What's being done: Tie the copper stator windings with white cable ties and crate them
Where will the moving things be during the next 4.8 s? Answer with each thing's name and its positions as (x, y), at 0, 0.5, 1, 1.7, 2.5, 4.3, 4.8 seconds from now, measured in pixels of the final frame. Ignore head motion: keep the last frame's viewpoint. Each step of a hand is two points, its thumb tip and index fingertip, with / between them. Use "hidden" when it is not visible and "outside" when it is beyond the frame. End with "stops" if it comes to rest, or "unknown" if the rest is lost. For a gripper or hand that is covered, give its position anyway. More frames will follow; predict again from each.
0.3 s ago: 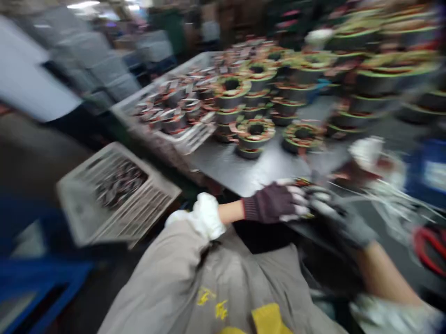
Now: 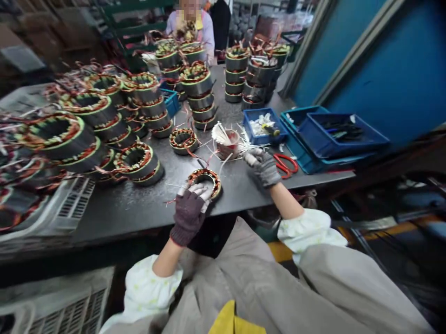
white cable tie: hidden hidden (226, 208) (221, 184) (211, 196) hidden hidden
left hand: (206, 202)/(212, 194) (204, 201)/(207, 195) (207, 199)/(207, 193) (206, 198)/(208, 194) (206, 193)/(205, 186) (209, 196)/(208, 193) (204, 199)/(204, 196)
right hand: (239, 153)/(239, 158) (231, 130)/(230, 132) (227, 188)/(230, 186) (230, 182)/(221, 180) (216, 204)/(211, 202) unknown

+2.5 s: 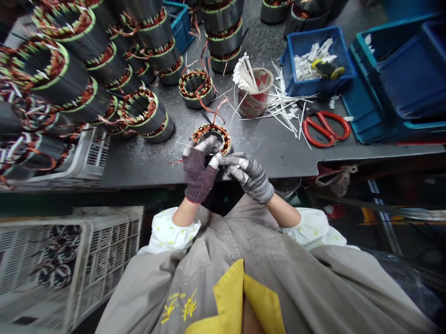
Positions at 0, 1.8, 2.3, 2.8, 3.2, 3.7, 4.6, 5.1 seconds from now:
copper-wound stator: (211, 143) (210, 145) (208, 142) (222, 150) (223, 151) (223, 149) (219, 153) (210, 152)
white cable tie: (222, 158) hidden hidden (250, 141) (250, 143) (247, 140) (244, 136) hidden
left hand: (216, 154)/(217, 145) (220, 158)/(219, 155) (213, 161)/(215, 157) (219, 172)/(227, 162) (210, 163)/(213, 160) (216, 162)/(218, 166) (215, 172)/(221, 167) (216, 167)/(221, 163)

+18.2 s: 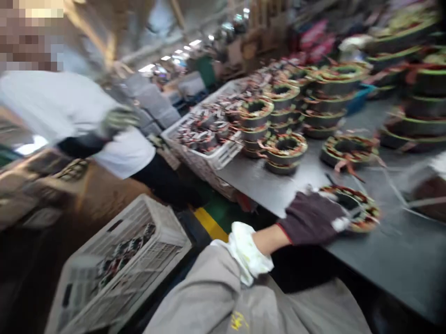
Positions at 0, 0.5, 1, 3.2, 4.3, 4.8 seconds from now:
copper-wound stator: (348, 209) (340, 207) (337, 194) (347, 197) stops
red-handled scissors: hidden hidden hidden hidden (401, 229) (394, 250)
left hand: (347, 220)/(333, 217) (342, 223)/(331, 215) (323, 202)/(323, 204) (332, 208)/(326, 206) (329, 206)/(329, 204) unknown

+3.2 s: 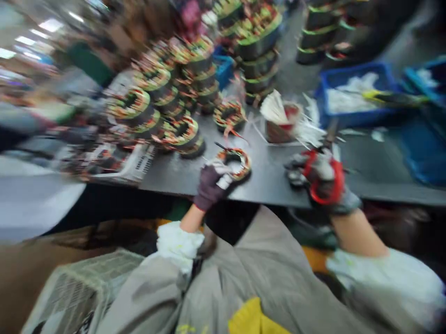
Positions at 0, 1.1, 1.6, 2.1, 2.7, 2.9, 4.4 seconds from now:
copper-wound stator: (233, 166) (236, 164) (236, 165) (235, 167) (201, 150) (173, 120) (198, 95)
copper-wound stator: (229, 116) (229, 116) (229, 116) (229, 116) (229, 116) (229, 116) (238, 142)
red-handled scissors: hidden (278, 168) (278, 185) (312, 175) (359, 163) stops

